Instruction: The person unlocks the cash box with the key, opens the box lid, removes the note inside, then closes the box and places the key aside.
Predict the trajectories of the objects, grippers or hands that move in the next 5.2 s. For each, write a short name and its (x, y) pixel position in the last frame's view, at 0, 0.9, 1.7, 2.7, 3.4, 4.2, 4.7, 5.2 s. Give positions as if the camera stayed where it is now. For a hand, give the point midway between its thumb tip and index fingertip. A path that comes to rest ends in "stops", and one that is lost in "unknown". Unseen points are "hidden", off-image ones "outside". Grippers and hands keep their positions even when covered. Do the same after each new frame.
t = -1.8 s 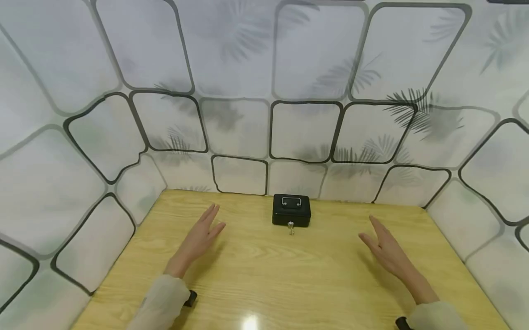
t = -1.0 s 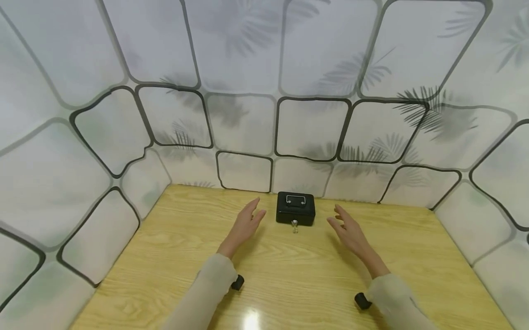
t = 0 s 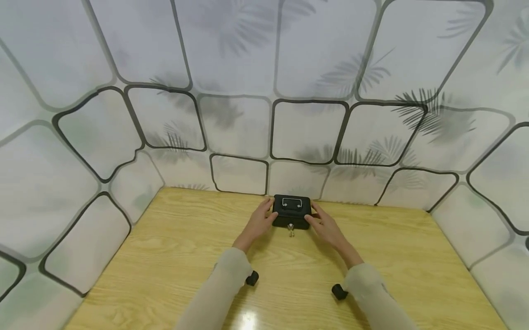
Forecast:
black metal cash box: (292, 212) (292, 213) (290, 219) (288, 231) (285, 237) stops
left hand: (275, 205) (276, 206) (275, 213) (272, 226) (268, 232) stops
right hand: (309, 208) (307, 212) (307, 219) (305, 232) (302, 238) (304, 241) (296, 256) (284, 263)

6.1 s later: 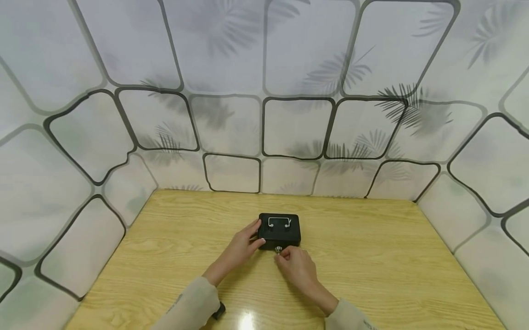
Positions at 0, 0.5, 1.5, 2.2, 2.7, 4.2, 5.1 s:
right hand: (276, 258) (276, 258) (277, 261) (275, 258) (276, 259) (304, 243) (296, 230)

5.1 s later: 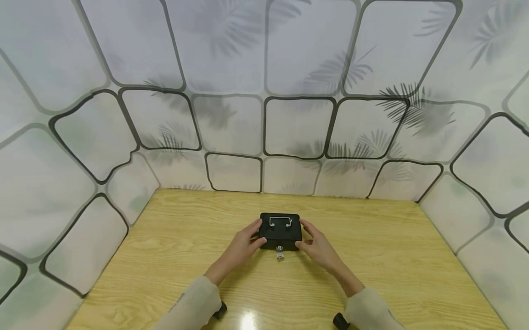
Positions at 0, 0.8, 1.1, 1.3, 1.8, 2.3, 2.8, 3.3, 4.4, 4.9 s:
black metal cash box: (280, 231) (280, 231) (281, 230) (281, 230) (279, 230) (279, 230) (279, 229) (279, 225) (280, 221) (279, 220)
left hand: (264, 228) (264, 227) (264, 227) (264, 226) (264, 222) (264, 214) (265, 206) (265, 200) (261, 198) (261, 202)
right hand: (297, 230) (297, 230) (297, 228) (297, 228) (297, 225) (298, 218) (299, 209) (298, 203) (301, 197) (301, 197)

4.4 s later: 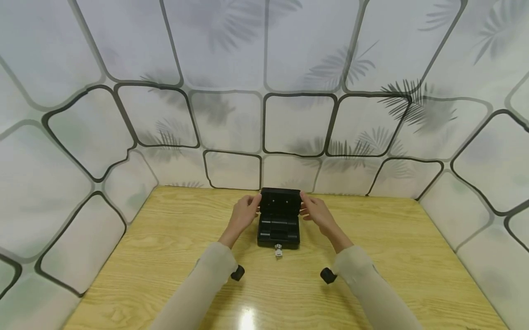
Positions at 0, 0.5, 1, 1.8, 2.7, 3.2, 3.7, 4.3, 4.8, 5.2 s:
black plastic coin tray: (279, 230) (279, 230) (279, 230) (279, 230) (279, 230) (279, 230) (279, 230) (279, 230) (279, 228) (289, 223)
left hand: (260, 197) (260, 200) (260, 205) (259, 214) (260, 221) stops
right hand: (301, 196) (301, 196) (303, 197) (302, 210) (294, 227) (292, 230) (291, 231) (290, 229) (290, 227) (301, 223)

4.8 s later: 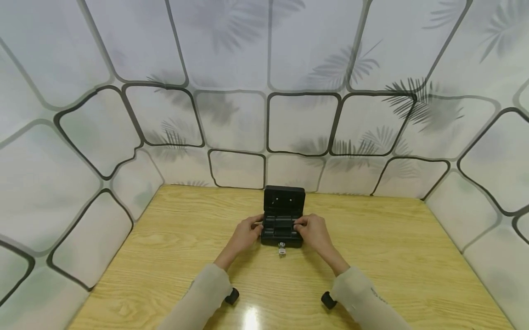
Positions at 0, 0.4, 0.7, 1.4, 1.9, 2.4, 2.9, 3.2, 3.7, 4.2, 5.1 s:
black plastic coin tray: (283, 226) (293, 222) (302, 221) (332, 218) (344, 214) (345, 213) (343, 211) stops
right hand: (294, 226) (305, 222) (315, 222) (345, 222) (357, 216) (357, 216) (354, 213) (352, 211) (352, 210) (352, 209) (355, 204)

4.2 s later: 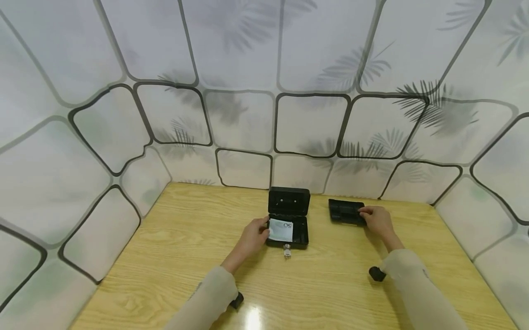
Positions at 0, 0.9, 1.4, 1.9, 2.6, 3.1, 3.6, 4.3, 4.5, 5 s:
right hand: (359, 212) (362, 207) (357, 204) (347, 207) (318, 214) (301, 219) (293, 227) (288, 234) (289, 229) (288, 229)

